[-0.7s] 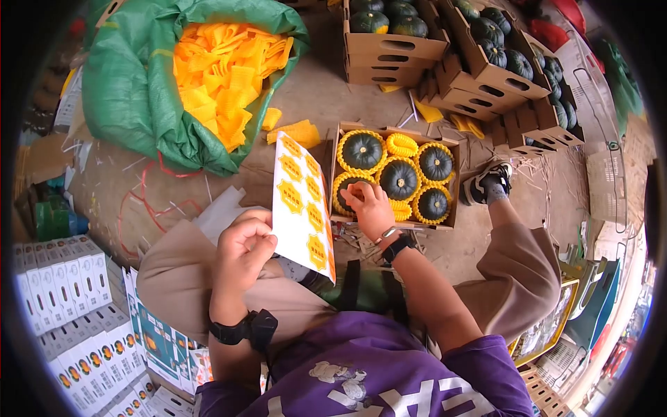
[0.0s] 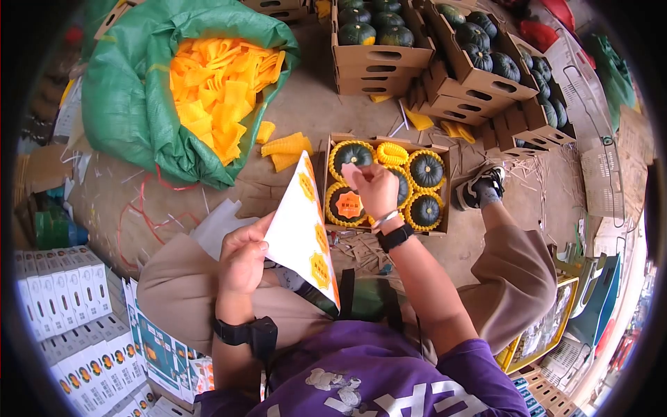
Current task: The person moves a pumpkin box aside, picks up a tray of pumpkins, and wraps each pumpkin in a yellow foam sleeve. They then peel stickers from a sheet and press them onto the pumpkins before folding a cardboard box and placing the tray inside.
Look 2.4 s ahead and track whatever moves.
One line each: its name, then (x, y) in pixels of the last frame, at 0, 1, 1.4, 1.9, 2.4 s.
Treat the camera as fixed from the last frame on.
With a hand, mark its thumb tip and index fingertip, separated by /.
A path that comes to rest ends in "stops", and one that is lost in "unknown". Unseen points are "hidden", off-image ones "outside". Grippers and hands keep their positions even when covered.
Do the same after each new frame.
white sheet of orange stickers: (305, 229) (300, 210) (303, 207) (301, 210) (304, 197)
orange star-shaped sticker: (351, 175) (357, 155) (359, 162) stops
orange star-shaped sticker: hidden (314, 247) (325, 222) (369, 199) (401, 183)
left hand: (265, 248)/(268, 249) (266, 235)/(268, 237) (309, 246)/(307, 234) (307, 242)/(309, 231) (293, 228)/(298, 231)
right hand: (351, 176)/(355, 180) (334, 203)/(338, 168) (326, 255)/(325, 229) (318, 261)/(314, 246) (397, 192)/(400, 193)

